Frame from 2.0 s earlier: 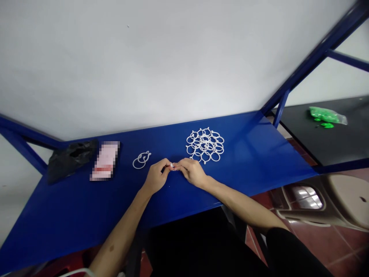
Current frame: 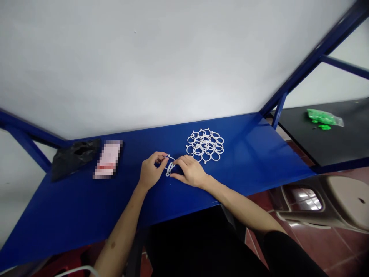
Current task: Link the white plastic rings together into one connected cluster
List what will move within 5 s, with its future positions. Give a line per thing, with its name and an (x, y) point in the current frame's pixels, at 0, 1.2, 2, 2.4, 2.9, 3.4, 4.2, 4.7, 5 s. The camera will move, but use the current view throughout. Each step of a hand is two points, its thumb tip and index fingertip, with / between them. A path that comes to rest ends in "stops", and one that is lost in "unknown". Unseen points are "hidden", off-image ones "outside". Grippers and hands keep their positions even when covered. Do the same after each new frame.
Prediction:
white plastic ring: (171, 167) (176, 160) (174, 165) (173, 166) (177, 168) (180, 164) (215, 142) hidden hidden
white plastic ring: (168, 160) hidden (155, 158) (155, 158) (155, 158) (155, 158) (161, 160) (170, 160) (175, 163)
left hand: (167, 158)/(166, 156) (161, 157)/(165, 153) (170, 161)/(171, 154) (170, 161)/(170, 155) (175, 162)/(175, 164) (170, 159)/(171, 156) (158, 158)/(158, 157) (164, 158)/(162, 161) (170, 160)/(171, 162)
right hand: (170, 176)/(172, 165) (177, 166)/(175, 163) (178, 166)/(173, 164) (177, 166)/(172, 166) (179, 164)/(175, 163) (182, 160)/(181, 159) (214, 141)/(212, 138) (172, 161)/(170, 154) (177, 162)/(175, 162)

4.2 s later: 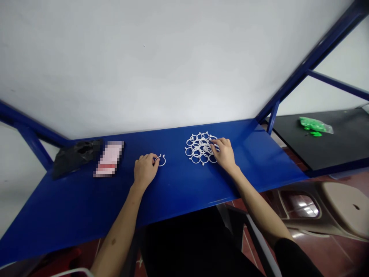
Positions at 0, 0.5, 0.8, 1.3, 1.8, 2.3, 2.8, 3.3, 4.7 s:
white plastic ring: (161, 161) (169, 160) (174, 163) (175, 167) (211, 139) hidden hidden hidden hidden
left hand: (158, 159)/(157, 158) (164, 159)/(162, 162) (170, 160)/(170, 162) (170, 164)/(171, 168) (168, 159)/(168, 157) stops
right hand: (212, 144)/(210, 141) (171, 161)/(169, 155) (176, 162)/(174, 163) (177, 167)/(174, 168) (209, 136)/(208, 134) (185, 151)/(183, 147) (171, 175)/(168, 168) (170, 175)/(169, 171) (188, 161)/(191, 156)

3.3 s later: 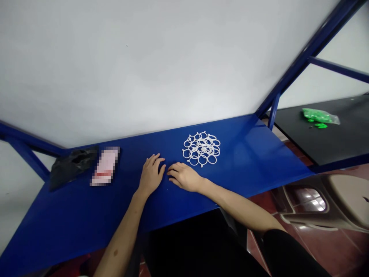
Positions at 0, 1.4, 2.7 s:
white plastic ring: (194, 160) hidden (178, 164)
left hand: (164, 164)/(164, 160) (165, 165)/(166, 160) (174, 168)/(176, 161)
right hand: (169, 179)/(168, 175) (187, 163)/(190, 158) (182, 168)/(179, 168)

